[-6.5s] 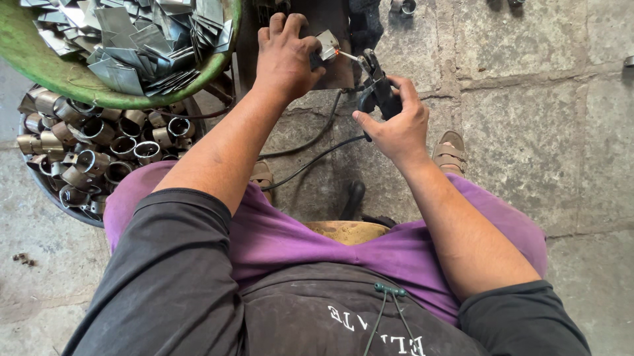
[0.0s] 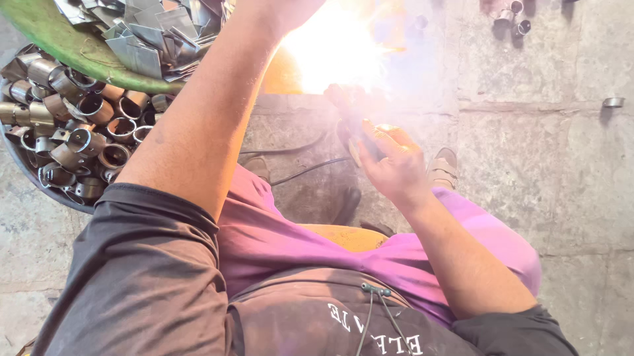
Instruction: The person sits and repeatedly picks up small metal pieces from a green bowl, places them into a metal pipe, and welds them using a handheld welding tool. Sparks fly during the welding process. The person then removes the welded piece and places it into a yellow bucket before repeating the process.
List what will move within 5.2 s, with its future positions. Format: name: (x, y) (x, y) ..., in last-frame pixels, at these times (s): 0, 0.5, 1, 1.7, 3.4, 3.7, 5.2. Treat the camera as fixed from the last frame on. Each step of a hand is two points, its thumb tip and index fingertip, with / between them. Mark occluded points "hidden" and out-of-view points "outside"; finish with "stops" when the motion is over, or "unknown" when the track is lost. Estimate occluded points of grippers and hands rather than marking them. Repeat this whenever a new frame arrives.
black welding electrode holder: (359, 127) (353, 125) (474, 81) (545, 102) (549, 94) (545, 93) (473, 91)
short metal pipe with square plate: hidden (343, 61) (343, 61) (407, 56) hidden hidden hidden
right hand: (360, 145)/(364, 122) (359, 148)/(363, 126) (465, 101)/(484, 79) (572, 108)/(542, 102) (570, 97)/(545, 92) (563, 96)/(543, 92) (486, 94)/(476, 89)

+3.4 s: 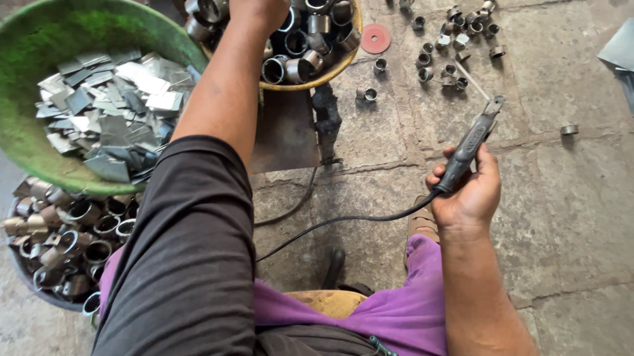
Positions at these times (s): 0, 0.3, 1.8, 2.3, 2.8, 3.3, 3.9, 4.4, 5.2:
black welding electrode holder: (469, 146) (465, 146) (394, 158) (383, 167) (374, 171) (366, 174) (336, 183) (331, 188) (333, 191)
small square metal plate: hidden hidden hidden (237, 135) (278, 148) (278, 148) (277, 148) stops
right hand: (487, 146)/(465, 145) (480, 147)/(464, 145) (404, 159)/(397, 155) (395, 163)/(385, 162) (376, 176)/(380, 158) (365, 181)/(372, 160) (316, 223)/(348, 167) (315, 229)/(341, 173) (313, 228)/(336, 174)

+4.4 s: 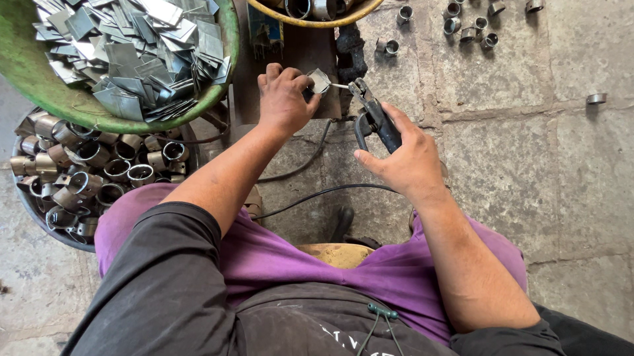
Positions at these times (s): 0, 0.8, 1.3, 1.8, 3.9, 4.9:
black welding electrode holder: (376, 117) (379, 120) (395, 97) (395, 100) (355, 135) (479, 94)
left hand: (317, 98)/(309, 84) (316, 104)/(308, 87) (320, 102)/(308, 83) (313, 102)/(310, 87) (274, 22)/(264, 18) (325, 95)/(333, 58)
right hand: (357, 156)/(387, 102) (356, 155)/(382, 104) (364, 138)/(404, 88) (363, 138)/(409, 94) (343, 167)/(363, 117) (462, 109)/(483, 84)

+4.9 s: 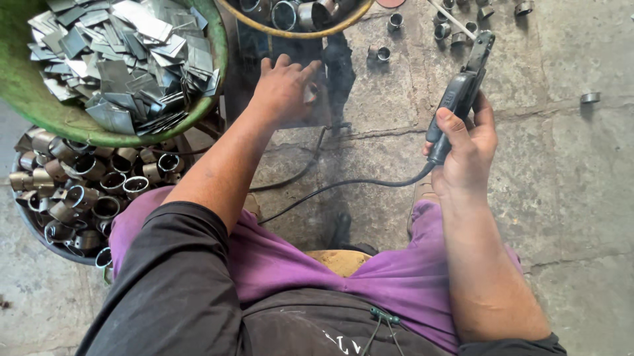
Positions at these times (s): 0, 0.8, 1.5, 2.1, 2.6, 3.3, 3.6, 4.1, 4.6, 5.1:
black welding electrode holder: (459, 97) (525, 95) (505, 87) (504, 96) (463, 103) (411, 114) (391, 118) (384, 123) (384, 126) (381, 128)
short metal pipe: (309, 95) (468, 63) hidden hidden outside outside outside hidden hidden hidden
small square metal plate: (310, 92) (468, 60) hidden hidden outside outside outside hidden hidden hidden
short metal pipe: hidden hidden hidden (334, 12) (318, 101) (309, 105) stops
small square metal plate: hidden hidden hidden hidden hidden hidden hidden (237, 52) (305, 99) (307, 96)
left hand: (311, 102)/(317, 64) (384, 69)/(386, 31) unknown
right hand: (442, 112)/(463, 86) (525, 95)/(523, 90) (507, 84)/(502, 82) (505, 92)/(500, 92) (471, 111)/(465, 93) (404, 119)/(419, 91) (374, 144)/(398, 101) (366, 152)/(389, 113) (364, 155)/(389, 113) (361, 158)/(385, 115)

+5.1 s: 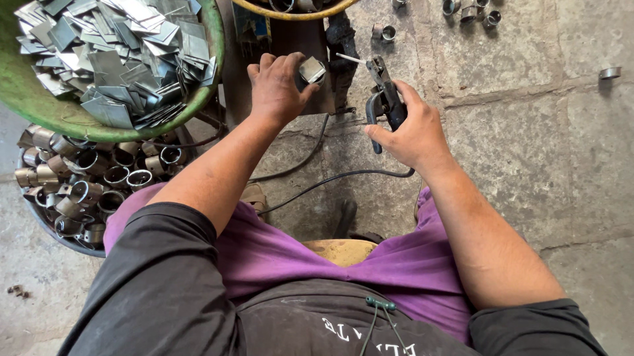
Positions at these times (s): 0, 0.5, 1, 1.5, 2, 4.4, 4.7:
black welding electrode holder: (388, 97) (384, 100) (378, 102) (374, 108) (374, 111) (359, 116) (397, 88)
small square metal plate: (312, 69) (314, 69) (315, 67) (316, 68) (315, 69) hidden (325, 71)
left hand: (314, 89)/(302, 57) (314, 87)/(305, 54) (314, 84)/(306, 76) stops
right hand: (368, 129)/(393, 83) (365, 131)/(390, 85) (361, 136)/(386, 86) (359, 141)/(381, 91) (358, 143)/(380, 94) (344, 148)/(364, 102) (371, 113)/(405, 74)

